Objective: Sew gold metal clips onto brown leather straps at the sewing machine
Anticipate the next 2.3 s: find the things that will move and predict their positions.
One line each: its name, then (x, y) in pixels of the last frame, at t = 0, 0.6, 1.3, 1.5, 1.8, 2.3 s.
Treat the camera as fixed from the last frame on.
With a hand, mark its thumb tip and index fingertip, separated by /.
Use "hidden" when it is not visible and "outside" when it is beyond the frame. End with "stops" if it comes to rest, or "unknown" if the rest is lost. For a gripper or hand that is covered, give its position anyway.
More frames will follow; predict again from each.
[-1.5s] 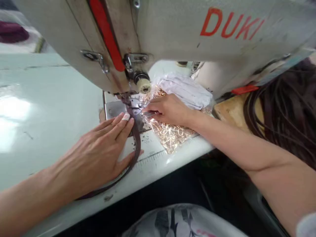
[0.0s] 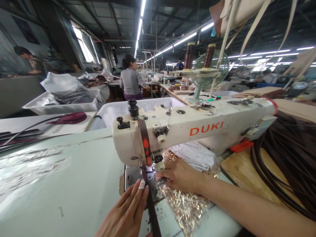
brown leather strap: (151, 204) (149, 192) (145, 174) (144, 173) (144, 171) hidden
left hand: (147, 222)/(148, 189) (151, 212)/(149, 187) (141, 179)/(141, 175) (141, 172)/(139, 166) (142, 170)/(144, 163) (135, 175)/(142, 171)

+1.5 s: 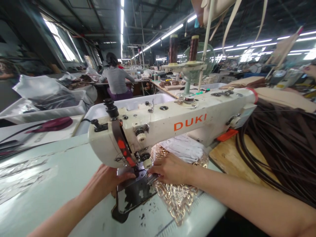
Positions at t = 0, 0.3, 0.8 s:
left hand: (132, 172)/(131, 166) (133, 170)/(136, 163) (125, 175)/(133, 171)

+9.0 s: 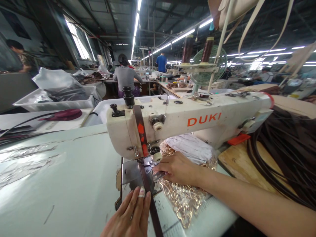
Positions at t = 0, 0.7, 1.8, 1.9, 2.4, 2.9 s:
brown leather strap: hidden (153, 211) (144, 175) (144, 172) (141, 167) (141, 165)
gold metal clip: hidden hidden hidden (148, 189) (145, 178) (146, 177)

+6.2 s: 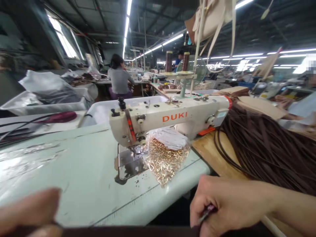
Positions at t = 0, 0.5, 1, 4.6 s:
brown leather strap: (128, 232) (120, 161) (113, 169) (97, 164)
metal thread snips: (206, 214) (151, 167) (149, 165) (141, 165)
right hand: outside (145, 182)/(151, 183) (145, 178)/(148, 184) (136, 172)/(140, 183)

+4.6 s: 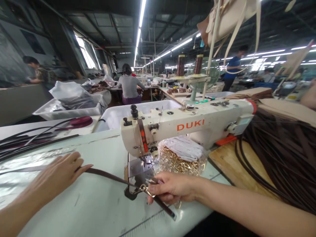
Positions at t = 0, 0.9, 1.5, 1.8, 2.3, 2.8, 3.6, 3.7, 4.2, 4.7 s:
brown leather strap: (109, 175) (61, 217) (73, 213) (65, 213) (53, 225) (46, 226) (60, 213) (58, 220) (67, 208) (59, 195)
gold metal clip: (145, 189) (158, 178) (151, 173) (150, 174) (149, 176) (149, 185) (149, 192) (148, 191) (147, 188) hidden
metal thread snips: (154, 181) (164, 171) (160, 172) (155, 179) (159, 182) (165, 185) (161, 189) (160, 188) (160, 183) hidden
left hand: (92, 166)/(83, 168) (138, 187)/(139, 189) (137, 186)/(142, 180) unknown
right hand: (149, 191)/(153, 203) (158, 178)/(159, 179) (156, 178)/(159, 181) (157, 182)/(155, 183) (156, 185)/(151, 185) (154, 190)/(151, 189) (147, 200)/(158, 200) (147, 200)/(160, 199) (145, 194)/(150, 200) (149, 181)/(148, 182)

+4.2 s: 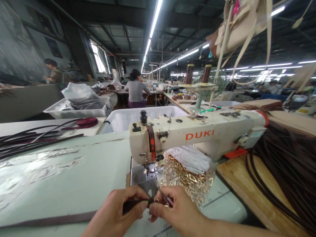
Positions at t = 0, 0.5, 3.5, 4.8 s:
brown leather strap: (67, 218) (59, 200) (92, 155) (66, 158)
left hand: (149, 200)/(148, 210) (143, 183)/(143, 185) (142, 174)/(149, 173) (139, 172)/(144, 174)
right hand: (149, 208)/(154, 216) (152, 192)/(151, 193) (160, 177)/(156, 178) (161, 177)/(152, 170)

